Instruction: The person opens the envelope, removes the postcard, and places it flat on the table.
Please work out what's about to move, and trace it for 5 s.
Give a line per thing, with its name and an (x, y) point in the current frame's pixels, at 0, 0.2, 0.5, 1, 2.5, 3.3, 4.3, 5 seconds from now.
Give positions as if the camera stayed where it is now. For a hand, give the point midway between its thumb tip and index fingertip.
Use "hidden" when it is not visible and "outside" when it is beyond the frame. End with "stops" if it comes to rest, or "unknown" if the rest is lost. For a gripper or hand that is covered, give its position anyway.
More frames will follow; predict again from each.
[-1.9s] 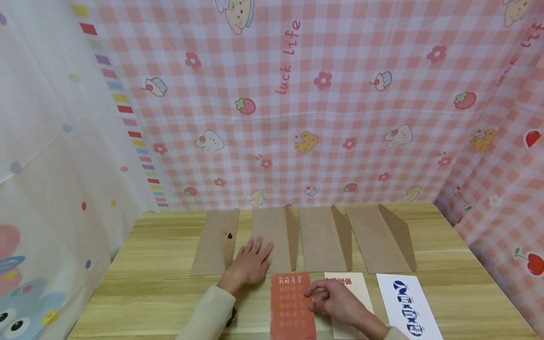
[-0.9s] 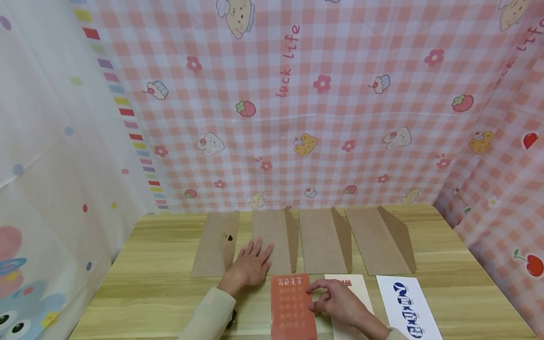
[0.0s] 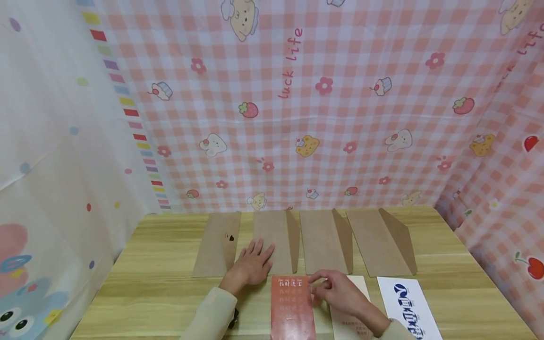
left hand: (272, 250) (271, 250) (271, 248) (258, 237) (215, 246) (222, 250) unknown
right hand: (306, 282) (305, 278) (298, 271) (286, 262) (240, 249) (233, 253) stops

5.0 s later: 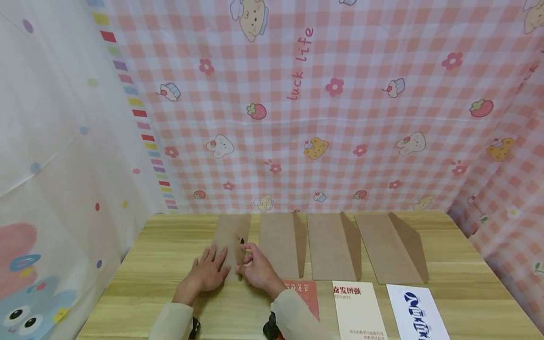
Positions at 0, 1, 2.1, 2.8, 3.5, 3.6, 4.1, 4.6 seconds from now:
right hand: (239, 253) (243, 249) (250, 246) (246, 247) stops

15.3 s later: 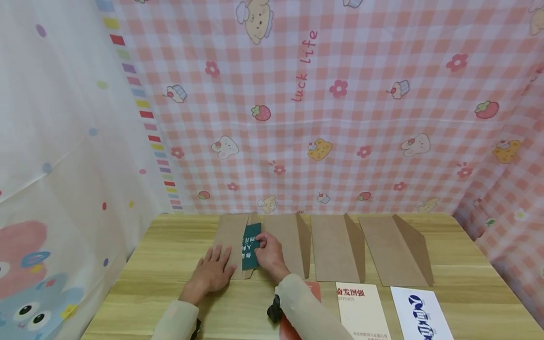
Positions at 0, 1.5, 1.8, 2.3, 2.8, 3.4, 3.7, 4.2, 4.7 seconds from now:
dark green postcard: (251, 246) (254, 247) (256, 248) (258, 249) (262, 248) (263, 250) (263, 254) (261, 264) (259, 275)
right hand: (255, 242) (260, 242) (263, 242) (265, 243) (269, 243) (271, 244) (271, 248) (269, 258) (267, 268)

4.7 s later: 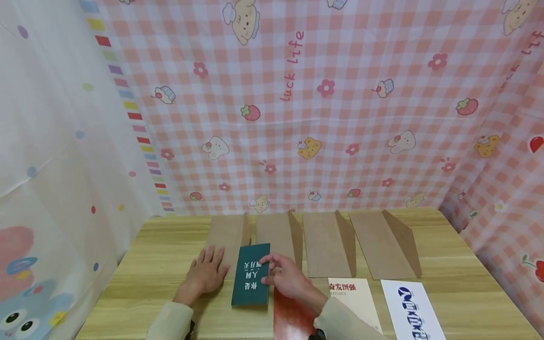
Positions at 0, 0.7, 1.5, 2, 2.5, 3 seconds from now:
dark green postcard: (252, 274) (248, 286) (246, 301) (244, 307) (243, 310) (243, 311)
right hand: (259, 267) (256, 277) (254, 290) (253, 297) (252, 301) (254, 302)

